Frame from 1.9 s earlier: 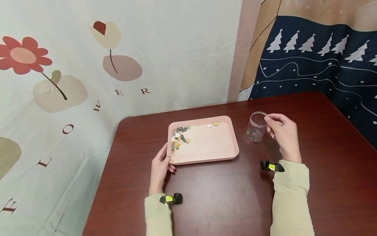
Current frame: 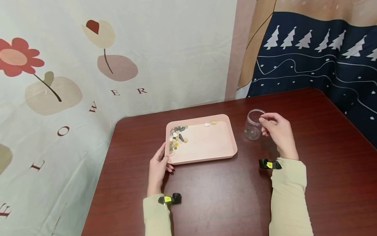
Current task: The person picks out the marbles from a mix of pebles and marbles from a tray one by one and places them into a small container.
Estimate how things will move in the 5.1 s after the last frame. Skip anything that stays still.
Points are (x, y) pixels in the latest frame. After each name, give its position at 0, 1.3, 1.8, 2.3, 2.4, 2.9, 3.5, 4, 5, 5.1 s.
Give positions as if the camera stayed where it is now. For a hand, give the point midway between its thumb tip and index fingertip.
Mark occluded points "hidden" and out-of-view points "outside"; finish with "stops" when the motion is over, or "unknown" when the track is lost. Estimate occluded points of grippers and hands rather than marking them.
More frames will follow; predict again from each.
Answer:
right hand: (257, 118) (250, 114) (231, 117) (214, 119) (211, 118) (198, 117) (187, 117) (181, 119) (178, 126) (178, 126)

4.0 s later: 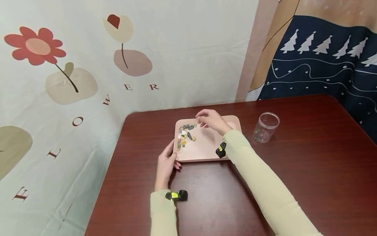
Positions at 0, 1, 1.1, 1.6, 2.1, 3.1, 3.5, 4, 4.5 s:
pale green glass marble: (196, 125) (196, 125) (196, 125) (196, 125) (196, 127) (202, 129) (202, 127) (209, 127) (215, 129)
right hand: (192, 118) (188, 124) (189, 124) (189, 125) (191, 130) (197, 132) (197, 129) (204, 128) (209, 131)

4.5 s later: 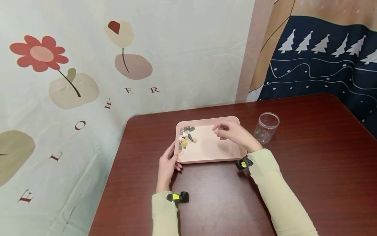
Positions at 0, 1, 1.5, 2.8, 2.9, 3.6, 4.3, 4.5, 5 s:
pale green glass marble: (214, 130) (224, 129) (231, 127) (250, 119) (250, 119) (268, 116) (273, 118) (272, 120) (272, 121)
right hand: (209, 132) (219, 130) (226, 127) (247, 120) (248, 120) (265, 116) (270, 118) stops

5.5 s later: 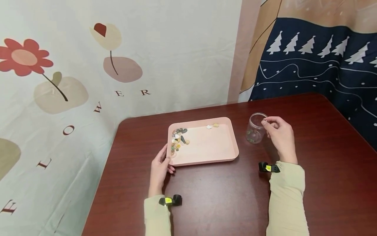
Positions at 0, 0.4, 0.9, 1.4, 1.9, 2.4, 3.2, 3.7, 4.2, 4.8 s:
right hand: (259, 120) (259, 121) (259, 121) (258, 121) (259, 118) (252, 117) (227, 120) (207, 121) (194, 119) (180, 121)

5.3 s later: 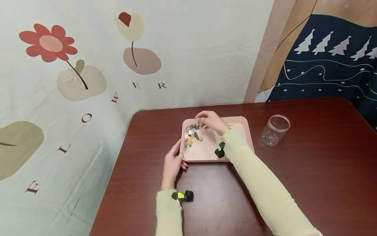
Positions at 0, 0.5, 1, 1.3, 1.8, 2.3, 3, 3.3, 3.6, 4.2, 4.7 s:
dark green glass marble: (194, 126) (194, 126) (194, 126) (194, 126) (194, 128) (195, 127) (202, 121) (206, 120) (209, 120) (219, 124) (230, 124)
right hand: (191, 119) (190, 124) (188, 126) (188, 128) (189, 130) (190, 129) (196, 123) (200, 122) (204, 122) (214, 125) (224, 125)

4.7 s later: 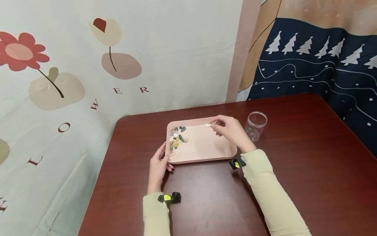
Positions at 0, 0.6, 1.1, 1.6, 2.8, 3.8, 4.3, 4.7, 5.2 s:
dark green glass marble: (211, 123) (229, 121) (239, 119) (250, 117) (252, 119) (261, 119) stops
right hand: (205, 125) (224, 122) (235, 119) (247, 117) (248, 118) (258, 119) stops

